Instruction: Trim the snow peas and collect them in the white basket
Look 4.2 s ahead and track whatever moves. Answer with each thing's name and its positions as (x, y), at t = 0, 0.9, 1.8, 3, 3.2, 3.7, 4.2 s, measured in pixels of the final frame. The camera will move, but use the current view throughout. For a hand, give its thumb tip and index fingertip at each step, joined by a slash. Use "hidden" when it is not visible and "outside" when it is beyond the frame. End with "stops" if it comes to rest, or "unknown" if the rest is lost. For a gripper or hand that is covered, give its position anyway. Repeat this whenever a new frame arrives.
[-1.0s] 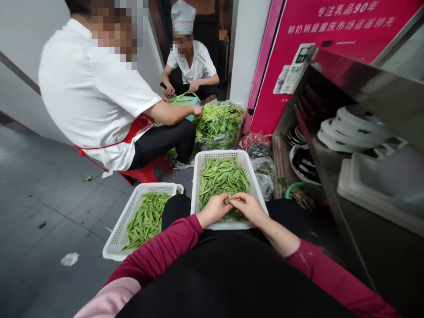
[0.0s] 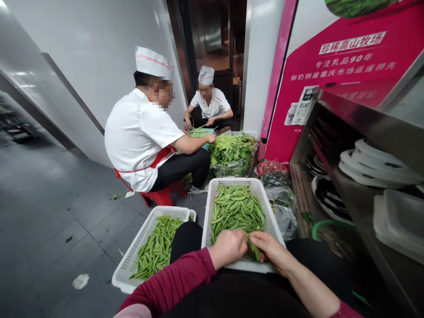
bunch of green snow peas: (252, 246) (252, 253) hidden (272, 230) (266, 231) (283, 224) (272, 229)
left hand: (242, 239)/(242, 241) (253, 239)/(248, 249) (241, 241)/(237, 241) (249, 242)/(254, 231) (249, 235)/(246, 242) (250, 250)/(250, 252) (231, 245)/(230, 247)
right hand: (248, 236)/(250, 245) (249, 244)/(252, 260) (253, 236)/(252, 235) (265, 227)/(262, 227) (262, 232)/(259, 221) (285, 216)/(287, 221) (263, 226)/(263, 228)

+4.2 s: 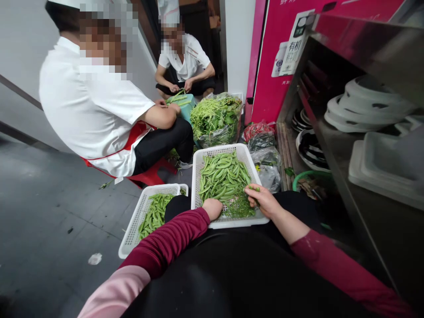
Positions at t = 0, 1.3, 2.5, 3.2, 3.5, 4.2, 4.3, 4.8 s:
bunch of green snow peas: (254, 191) (243, 203) (261, 191) (247, 195) (251, 197) (243, 207) (243, 207) (245, 199)
left hand: (218, 210)/(218, 212) (233, 214)/(233, 217) (218, 205)/(217, 205) (237, 203)/(234, 202) (235, 204)/(236, 206) (216, 194)/(216, 196) (218, 201)/(220, 197) (223, 203)/(222, 202)
right hand: (245, 190)/(246, 191) (236, 207)/(237, 206) (256, 182)/(256, 183) (238, 194)/(242, 199) (243, 191)/(242, 195) (238, 203)/(238, 210) (238, 204)/(236, 209) (244, 198)/(238, 192)

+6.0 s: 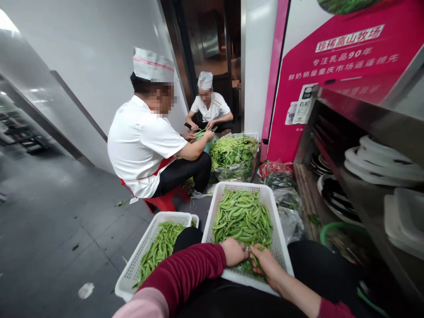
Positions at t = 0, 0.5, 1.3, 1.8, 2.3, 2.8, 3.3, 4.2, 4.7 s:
bunch of green snow peas: (255, 257) (260, 243) (253, 245) (261, 259) (258, 265) (281, 248) (278, 252) (264, 262) (309, 252)
green snow pea pod: hidden hidden hidden hidden hidden hidden (256, 251) (258, 270) hidden
left hand: (245, 257)/(246, 256) (240, 249)/(242, 247) (244, 238)/(241, 238) (249, 254)/(251, 265) (243, 270)/(247, 277) (238, 264)/(240, 266) (247, 262)/(246, 272) (253, 250)/(253, 259) (240, 258)/(242, 255)
right hand: (249, 246)/(254, 254) (251, 243)/(250, 242) (248, 248)/(247, 243) (256, 258)/(251, 256) (255, 266)/(248, 265) (268, 246)/(265, 239) (267, 251)/(264, 242) (253, 253)/(260, 261) (303, 236)/(305, 238)

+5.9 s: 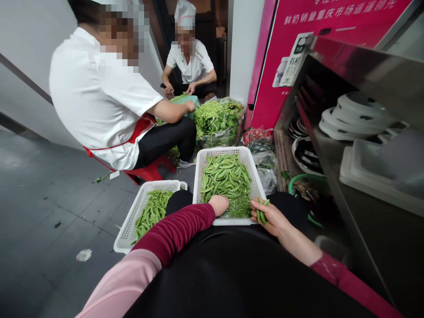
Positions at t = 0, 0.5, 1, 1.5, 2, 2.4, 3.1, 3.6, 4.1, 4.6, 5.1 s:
bunch of green snow peas: (261, 213) (257, 215) (243, 198) (241, 203) (262, 198) (250, 206) (272, 201) (248, 202) (253, 202) (261, 196) (251, 197)
green snow pea pod: hidden hidden (233, 195) (235, 198) (243, 199) (243, 202) hidden hidden hidden hidden hidden
green snow pea pod: hidden hidden hidden hidden hidden hidden hidden (237, 201) (241, 203) (244, 195) (245, 201)
left hand: (225, 202)/(225, 203) (225, 200)/(224, 199) (233, 198)/(233, 195) (233, 197)/(234, 199) (233, 208)/(237, 201) (239, 204)/(235, 206) (222, 213)/(224, 212) (238, 206)/(234, 209) (233, 202)/(234, 208) (239, 201)/(238, 210) (233, 189)/(235, 196)
right hand: (251, 202)/(255, 204) (246, 205)/(245, 205) (238, 198)/(234, 196) (239, 202)/(232, 198) (253, 197)/(249, 194) (247, 203)/(243, 202) (267, 189)/(268, 189) (238, 200)/(241, 202) (244, 197)/(246, 198) (252, 194)/(251, 191) (247, 187)/(251, 193)

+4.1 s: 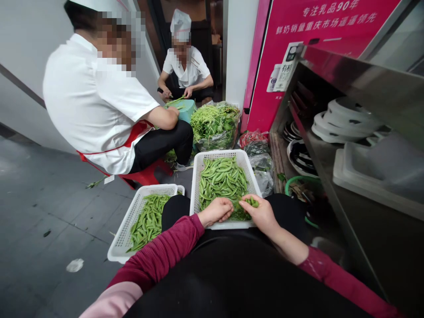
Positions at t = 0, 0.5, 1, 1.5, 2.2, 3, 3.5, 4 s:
bunch of green snow peas: (250, 205) (258, 199) (249, 200) (267, 204) (247, 211) (257, 207) (256, 208) (242, 216)
green snow pea pod: (238, 207) (241, 198) (243, 204) hidden hidden hidden hidden hidden
green snow pea pod: hidden hidden hidden hidden (236, 211) (238, 204) (240, 207) (238, 220)
left hand: (231, 206)/(232, 211) (237, 205)/(235, 213) (230, 192)/(233, 200) (221, 206)/(221, 205) (239, 216)/(234, 213) (221, 214)/(221, 218) (235, 214)/(229, 217) (237, 200)/(232, 204)
right hand: (241, 200)/(243, 201) (249, 197)/(248, 194) (245, 190)/(248, 196) (257, 193)/(261, 194) (238, 205)/(239, 207) (246, 205)/(246, 201) (249, 206)/(246, 197) (233, 208)/(237, 212)

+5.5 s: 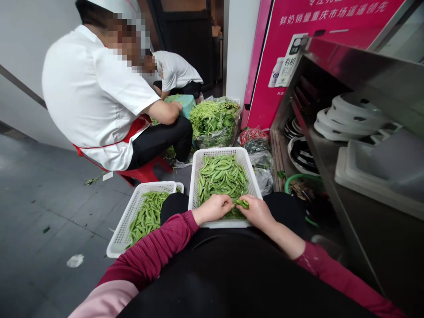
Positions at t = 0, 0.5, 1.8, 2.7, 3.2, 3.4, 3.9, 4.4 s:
bunch of green snow peas: (242, 204) (244, 207) (279, 187) (245, 201) (244, 204) (245, 204) (268, 196) (244, 202)
green snow pea pod: hidden hidden hidden (232, 200) (236, 202) (235, 201) (250, 196) (239, 200)
left hand: (233, 205)/(231, 207) (230, 207)/(229, 213) (226, 212)/(225, 212) (231, 206)/(229, 201) (230, 202)/(231, 205) (229, 204)/(231, 207) (229, 216)/(232, 204) (236, 201)/(229, 204)
right hand: (239, 205)/(237, 203) (238, 208)/(236, 207) (275, 176)/(276, 177) (238, 199)/(239, 196) (239, 204)/(236, 200) (239, 205)/(236, 202) (260, 191)/(259, 188) (243, 201)/(239, 201)

